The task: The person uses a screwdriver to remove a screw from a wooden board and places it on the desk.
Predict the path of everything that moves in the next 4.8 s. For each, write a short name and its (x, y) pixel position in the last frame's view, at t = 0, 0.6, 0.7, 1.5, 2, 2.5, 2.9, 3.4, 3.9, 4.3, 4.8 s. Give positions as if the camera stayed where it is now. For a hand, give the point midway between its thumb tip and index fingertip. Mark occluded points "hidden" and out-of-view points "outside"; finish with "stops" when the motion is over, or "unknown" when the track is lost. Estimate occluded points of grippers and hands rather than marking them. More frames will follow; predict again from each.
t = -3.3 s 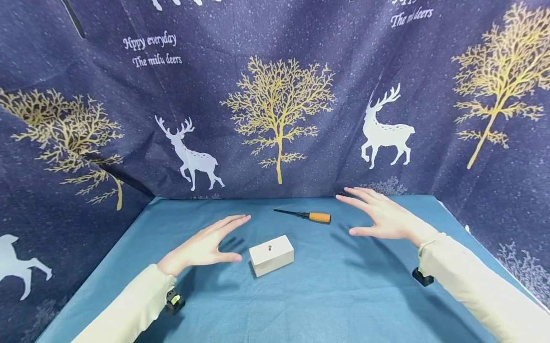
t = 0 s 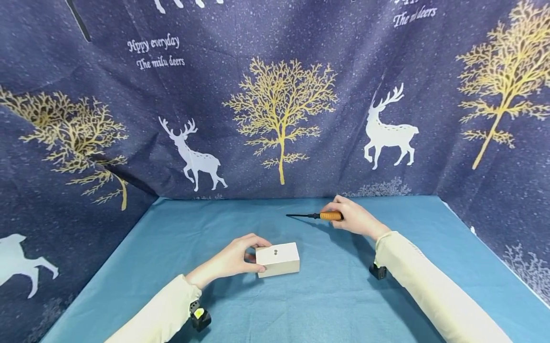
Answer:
pale wooden block: (278, 260) (293, 261) (294, 262) (295, 263) (301, 266) (304, 270) (302, 273) (300, 277) stops
orange-handled screwdriver: (320, 216) (322, 212) (322, 212) (317, 208) (317, 210) (318, 220) (314, 228) (310, 229) (308, 233) stops
small metal screw: (276, 252) (291, 254) (292, 255) (293, 255) (299, 258) (302, 262) (300, 265) (297, 270) stops
left hand: (268, 259) (283, 260) (283, 261) (283, 260) (288, 264) (292, 268) (290, 271) (286, 276) stops
right hand: (325, 219) (328, 211) (328, 210) (323, 199) (323, 192) (320, 198) (316, 204) (312, 208) (311, 211) stops

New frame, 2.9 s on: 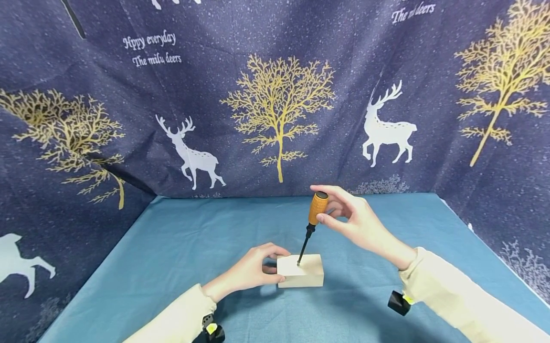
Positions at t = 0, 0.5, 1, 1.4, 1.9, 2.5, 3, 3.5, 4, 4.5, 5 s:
orange-handled screwdriver: (312, 226) (309, 228) (307, 231) (307, 231) (306, 232) (301, 225) (300, 226) (299, 226) (304, 222) (301, 228) (298, 226)
right hand: (314, 203) (311, 206) (309, 209) (309, 208) (309, 210) (299, 200) (295, 204) (293, 203) (295, 196) (300, 205) (294, 201)

